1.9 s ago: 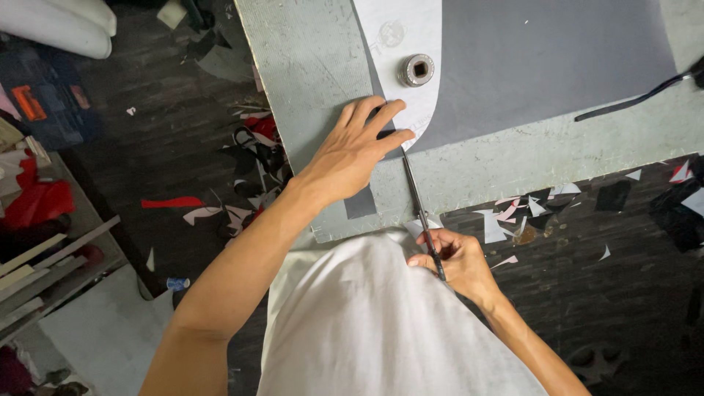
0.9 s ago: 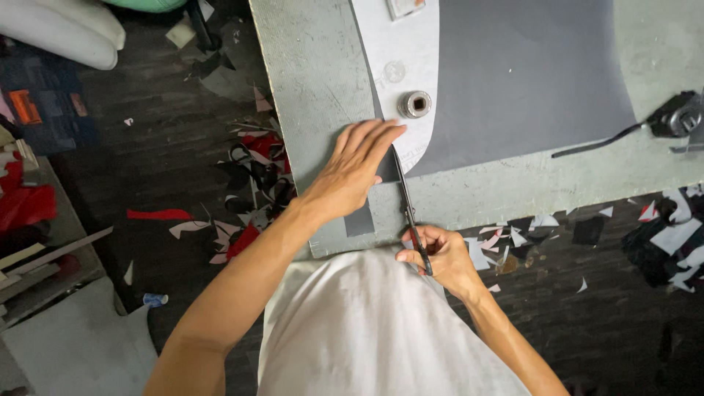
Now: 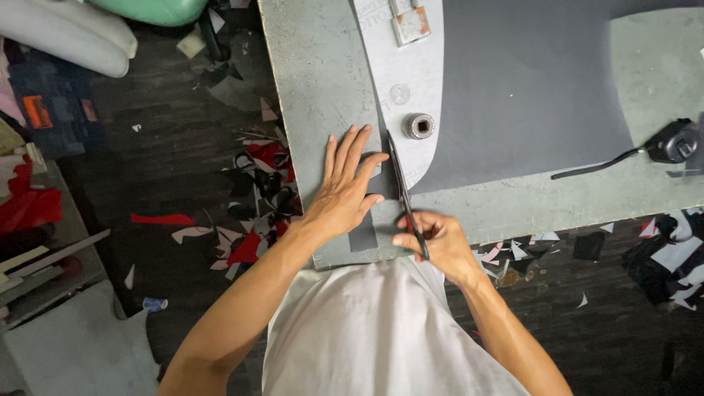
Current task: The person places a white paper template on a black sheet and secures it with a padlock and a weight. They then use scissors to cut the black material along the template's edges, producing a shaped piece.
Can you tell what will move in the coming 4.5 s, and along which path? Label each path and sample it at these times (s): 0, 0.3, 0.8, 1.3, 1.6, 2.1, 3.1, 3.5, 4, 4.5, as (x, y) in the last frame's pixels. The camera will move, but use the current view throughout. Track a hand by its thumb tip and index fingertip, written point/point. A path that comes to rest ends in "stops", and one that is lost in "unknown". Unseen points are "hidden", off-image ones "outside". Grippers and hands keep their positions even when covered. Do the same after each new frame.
red and black handled scissors: (406, 201) (403, 189) (398, 165) (393, 145) (390, 128) (380, 98) (354, 11) outside outside outside
right hand: (394, 239)/(400, 229) (391, 229)/(398, 219) (387, 206)/(394, 198) (381, 184)/(390, 180) (377, 166)/(386, 167) (366, 134)/(376, 138) (336, 47)/(354, 59) (322, 18)/(341, 29) outside/(327, 2) outside

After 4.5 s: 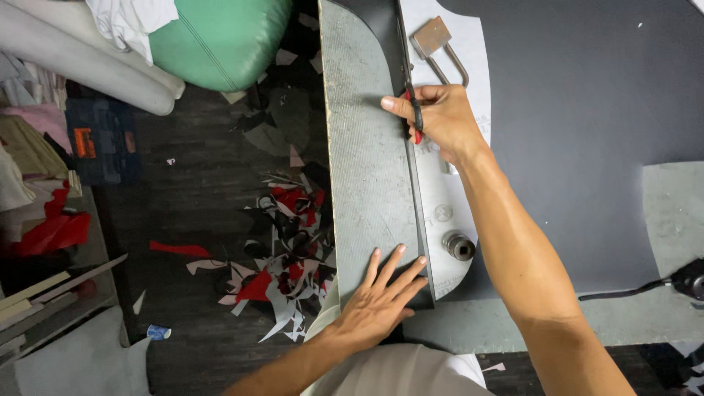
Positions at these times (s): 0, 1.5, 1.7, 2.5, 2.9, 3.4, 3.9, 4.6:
red and black handled scissors: (408, 73) (435, 66) (493, 170) (431, 347) (418, 321) (410, 313) stops
left hand: (411, 314)/(423, 279) (406, 313)/(412, 280) (405, 207)/(404, 188) (443, 39)/(445, 19) (474, 267)/(519, 236) (462, 263)/(501, 233) stops
right hand: (386, 105)/(400, 113) (422, 106)/(431, 109) (473, 210)/(477, 201) (417, 389)/(419, 373) (385, 345)/(388, 331) (375, 323)/(381, 318) (372, 321)/(377, 319) (375, 326)/(381, 322)

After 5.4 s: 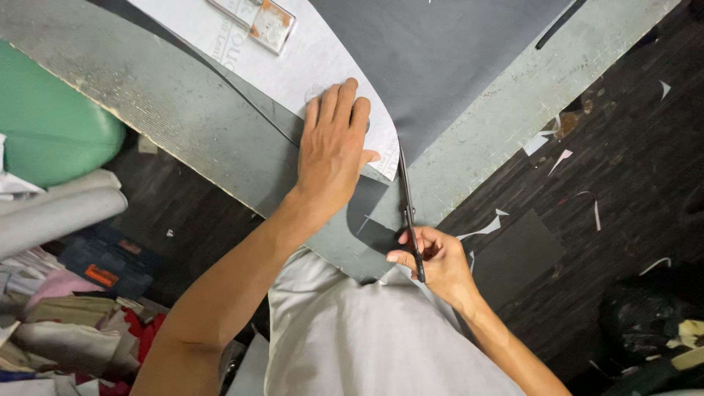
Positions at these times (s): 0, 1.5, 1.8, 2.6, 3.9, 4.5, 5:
red and black handled scissors: (409, 213) (442, 129) (440, 110) (417, 59) outside outside outside
left hand: (375, 156)/(365, 111) (405, 136)/(384, 106) (404, 131)/(383, 100) (404, 125)/(382, 91) (400, 119)/(375, 87) (383, 118)/(372, 86) (372, 130)/(370, 87)
right hand: (390, 258)/(401, 246) (442, 175)/(447, 163) (441, 157)/(448, 146) (423, 106)/(427, 98) (375, 18)/(381, 16) outside outside

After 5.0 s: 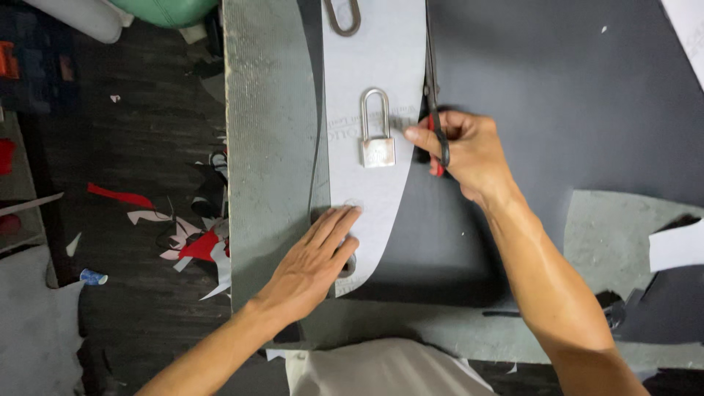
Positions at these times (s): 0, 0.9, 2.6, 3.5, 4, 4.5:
red and black handled scissors: (431, 92) (480, 17) (430, 18) (375, 46) (344, 21) outside
rusty brown padlock: (342, 15) outside outside (306, 5) (294, 13) (286, 18)
left hand: (322, 266)/(350, 242) outside outside outside outside outside
right hand: (408, 129)/(417, 133) (510, 65)/(501, 45) (433, 69)/(439, 56) (357, 74)/(371, 81) (324, 51)/(337, 62) (301, 23)/(319, 44)

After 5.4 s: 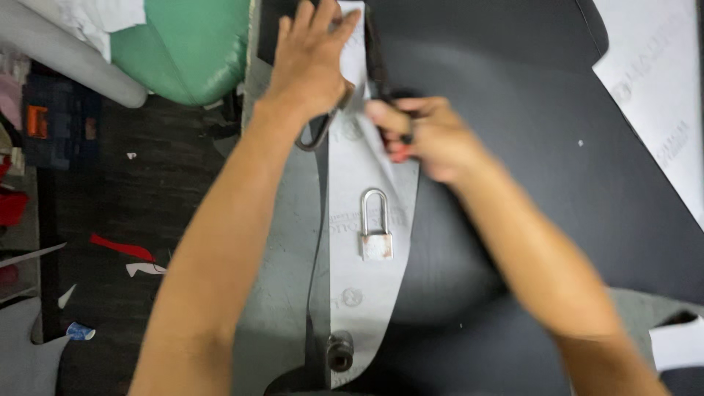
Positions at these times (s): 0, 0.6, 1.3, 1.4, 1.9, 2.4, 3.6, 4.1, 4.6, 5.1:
red and black handled scissors: (381, 82) (452, 22) (452, 16) (451, 13) (441, 12) (422, 3) (649, 132) stops
silver padlock: (376, 231) (376, 231) (376, 231) (376, 231) (376, 231) (376, 231) (393, 222) (374, 217) stops
rusty brown padlock: (323, 119) hidden hidden hidden hidden hidden (352, 148) stops
metal socket weight: (340, 353) (340, 353) hidden hidden hidden hidden hidden (384, 305) (373, 282) (344, 265)
white template: (365, 181) (365, 181) (365, 181) (365, 181) (365, 181) (365, 181) (365, 181) (365, 181) (431, 225) outside
left hand: (338, 71)/(354, 14) (371, 76)/(361, 36) (366, 78)/(353, 41) (366, 76)/(354, 40) (365, 76)/(352, 39) (367, 73)/(353, 35) (387, 291)/(378, 258) (396, 334)/(380, 307) (386, 319)/(370, 293) (509, 337)/(480, 275)
right hand: (374, 109)/(382, 127) (492, 64)/(484, 44) (501, 49)/(486, 36) (503, 50)/(484, 33) (489, 47)/(475, 28) (470, 45)/(467, 25) (390, 234)/(391, 201) (417, 272)/(475, 246) (417, 282)/(449, 255) outside

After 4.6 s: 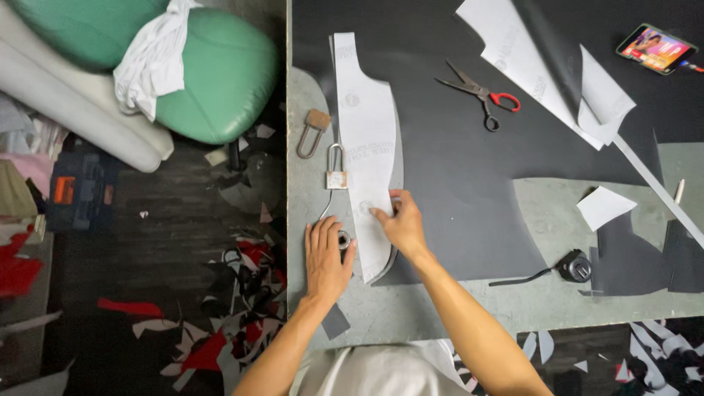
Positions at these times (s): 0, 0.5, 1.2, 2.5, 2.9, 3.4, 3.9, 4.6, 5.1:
red and black handled scissors: (483, 93) (483, 93) (475, 34) (512, 67) stops
metal socket weight: (342, 240) (324, 226) (299, 207) stops
white template: (367, 148) (504, 173) hidden (534, 87) (486, 70) (442, 102) (443, 109) (456, 111) (460, 100)
shaped black piece with white backing: hidden (411, 222) (407, 118) (389, 107) (382, 126) (378, 132) (389, 124) (397, 126) (397, 126)
left hand: (354, 242)/(338, 222) (427, 196)/(402, 165) (416, 173)/(400, 152) (391, 175)/(386, 162) (389, 182)/(377, 166) (385, 186)/(371, 170) (387, 218)/(384, 185) (380, 229)/(380, 180) (380, 227)/(382, 179)
right hand: (372, 211)/(390, 190) (549, 116)/(544, 81) (472, 55)/(487, 30) (538, 119)/(538, 105) outside (432, 149)/(434, 124) (432, 154)/(435, 131) (418, 162)/(415, 139) (419, 162)/(416, 138)

